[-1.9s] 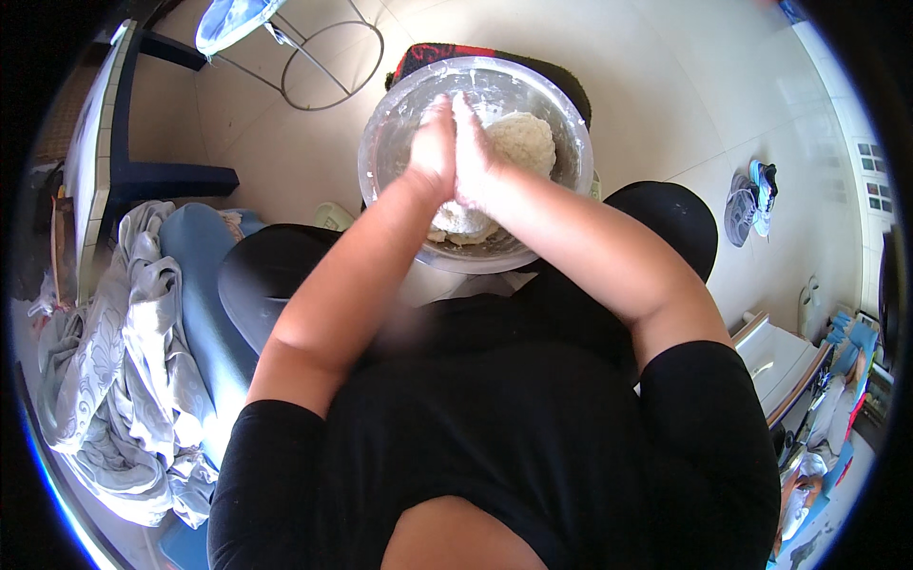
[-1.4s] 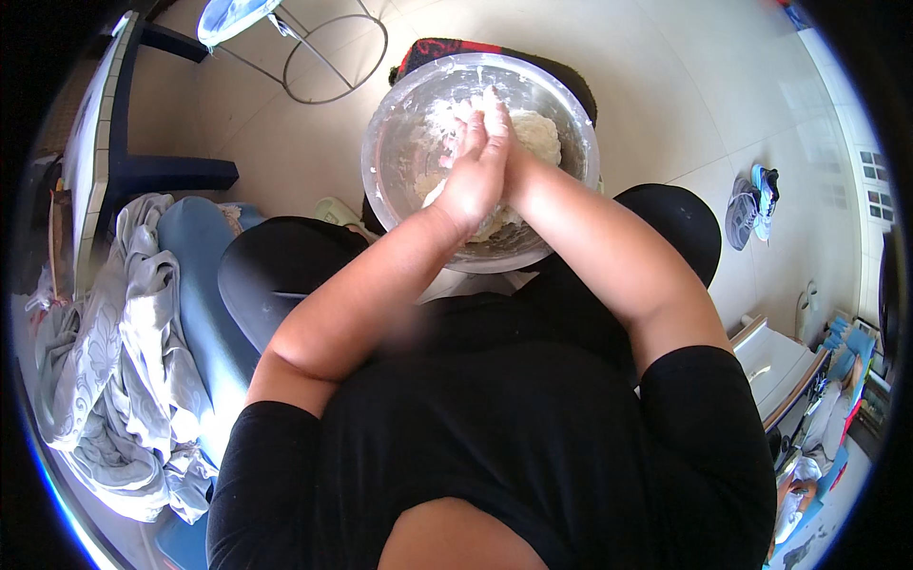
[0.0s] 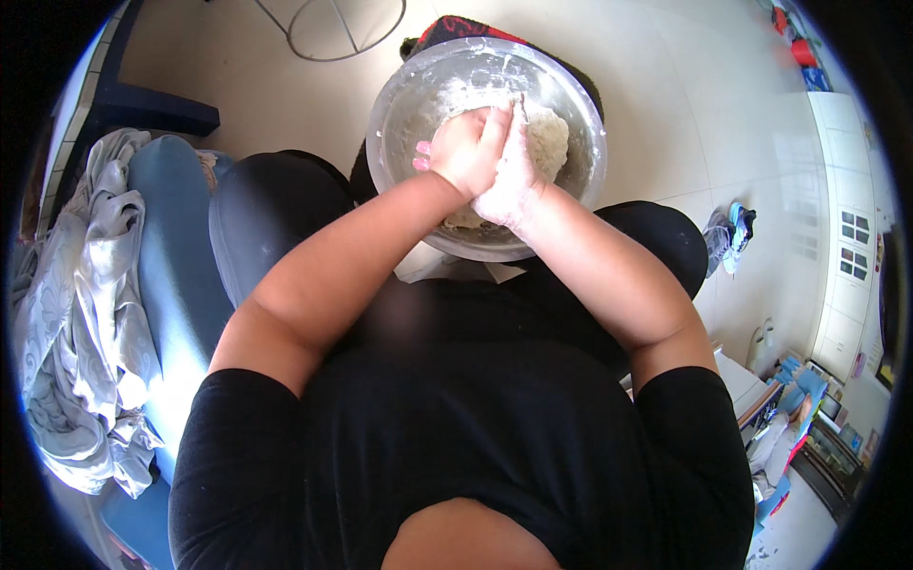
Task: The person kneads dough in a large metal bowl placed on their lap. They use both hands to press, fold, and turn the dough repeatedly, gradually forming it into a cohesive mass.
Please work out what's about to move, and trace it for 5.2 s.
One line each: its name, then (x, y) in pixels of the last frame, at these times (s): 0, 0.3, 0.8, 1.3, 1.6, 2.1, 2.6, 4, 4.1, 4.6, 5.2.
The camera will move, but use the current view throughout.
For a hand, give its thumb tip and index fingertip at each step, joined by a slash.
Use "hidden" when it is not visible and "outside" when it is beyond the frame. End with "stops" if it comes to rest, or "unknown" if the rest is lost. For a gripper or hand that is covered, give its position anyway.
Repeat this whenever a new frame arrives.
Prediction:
left hand: (502, 119)/(495, 110) (508, 118)/(491, 119) (480, 71)/(491, 90) (500, 94)/(494, 89) (493, 99)/(481, 104) (498, 112)/(474, 107) (458, 84)/(462, 104) (461, 73)/(452, 81) (492, 94)/(464, 75) (500, 125)/(502, 140) (482, 102)/(493, 82)
right hand: (523, 101)/(443, 115) (525, 81)/(452, 100) (463, 105)/(462, 103) (501, 78)/(470, 88) (516, 82)/(479, 81) (454, 140)/(464, 88) (456, 189)/(444, 140) (543, 66)/(486, 73) (552, 64)/(491, 67) (581, 68)/(504, 62) (582, 67)/(492, 60)

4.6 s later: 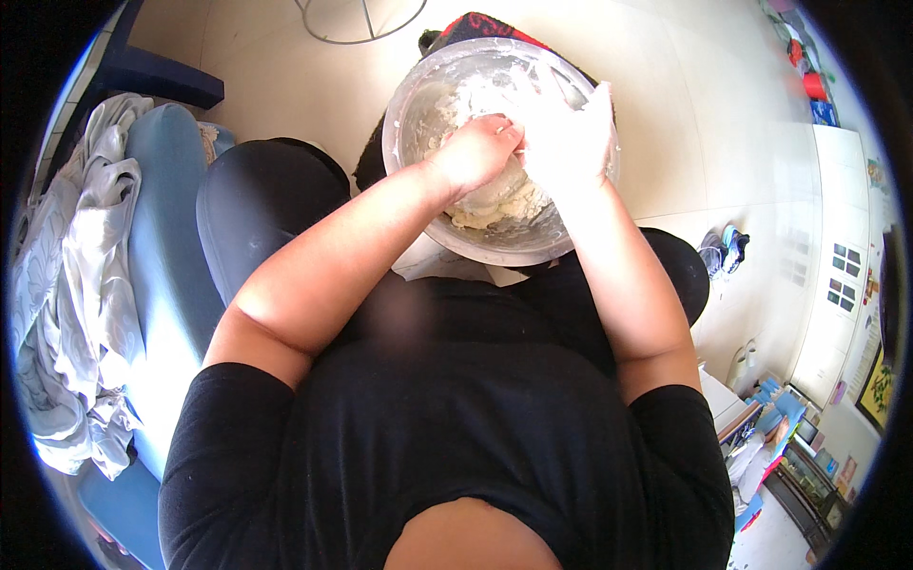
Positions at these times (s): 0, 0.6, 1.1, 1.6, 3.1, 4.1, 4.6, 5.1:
left hand: (521, 129)/(519, 144) (508, 105)/(521, 86) (523, 98)/(520, 99) (502, 176)/(497, 146) (515, 127)/(503, 131) (502, 121)/(497, 120) (497, 179)/(499, 120) (477, 178)/(478, 111)
right hand: (610, 84)/(531, 66) (610, 82)/(521, 63) (558, 85)/(472, 94) (555, 95)/(528, 108) (482, 209)/(475, 177) (500, 206)/(509, 197) (542, 142)/(546, 114) (498, 128)/(503, 105)

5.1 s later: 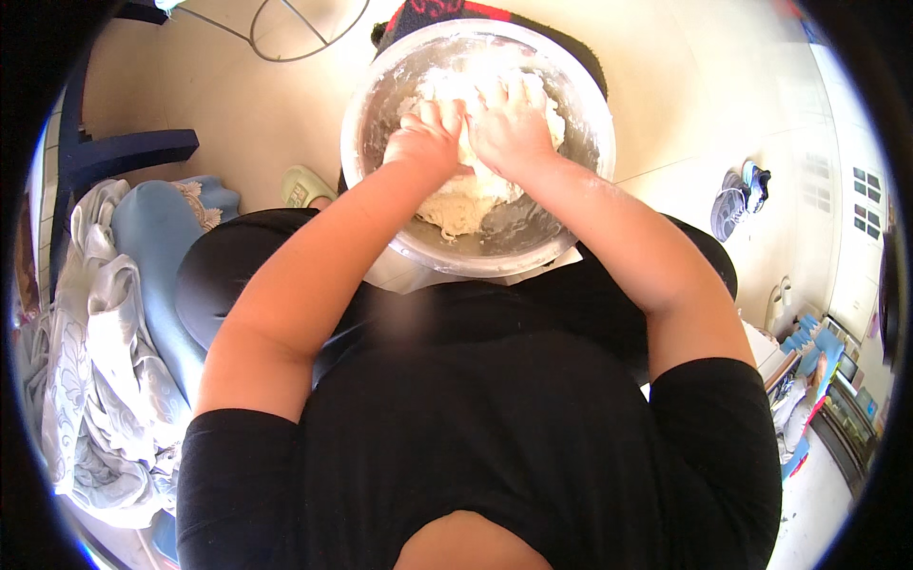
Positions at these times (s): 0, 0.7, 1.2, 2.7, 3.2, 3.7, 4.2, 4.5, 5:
lump of white dough: (474, 145) (480, 151) (473, 155) (473, 155) (473, 155) (489, 143) (475, 172) (476, 151) (473, 162)
large metal bowl: (478, 148) (478, 148) (478, 148) (478, 148) (481, 148) (501, 139) (499, 139) (507, 135) (507, 139)
left hand: (465, 172)/(449, 101) (449, 186)/(464, 122) (449, 138)/(447, 124) (473, 137)/(466, 123) (406, 88)/(406, 54) (400, 105)/(373, 114) (400, 94)/(387, 98) (407, 87)/(389, 91) (409, 88)/(389, 85)
right hand: (474, 116)/(474, 88) (508, 131)/(505, 106) (535, 117)/(523, 101) (511, 122)/(514, 107) (538, 101)/(533, 99) (468, 73)/(507, 45) (500, 217)/(495, 202) (498, 163)/(488, 147) (435, 110)/(452, 108)

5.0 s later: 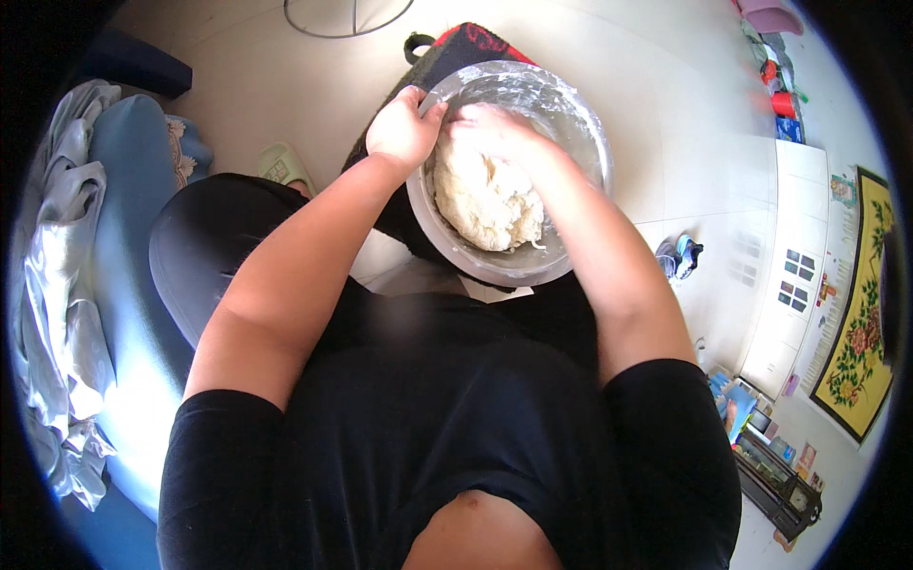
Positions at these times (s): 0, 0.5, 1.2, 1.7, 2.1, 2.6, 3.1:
lump of white dough: (488, 185) (496, 185) (487, 180) (519, 197) (495, 166) (511, 190) (507, 187)
right hand: (455, 133)/(464, 134) (462, 199)/(465, 160) (449, 122)/(470, 109) (482, 222)/(493, 187) (450, 170)/(444, 140) (463, 172)/(472, 140) (469, 226)/(461, 188)

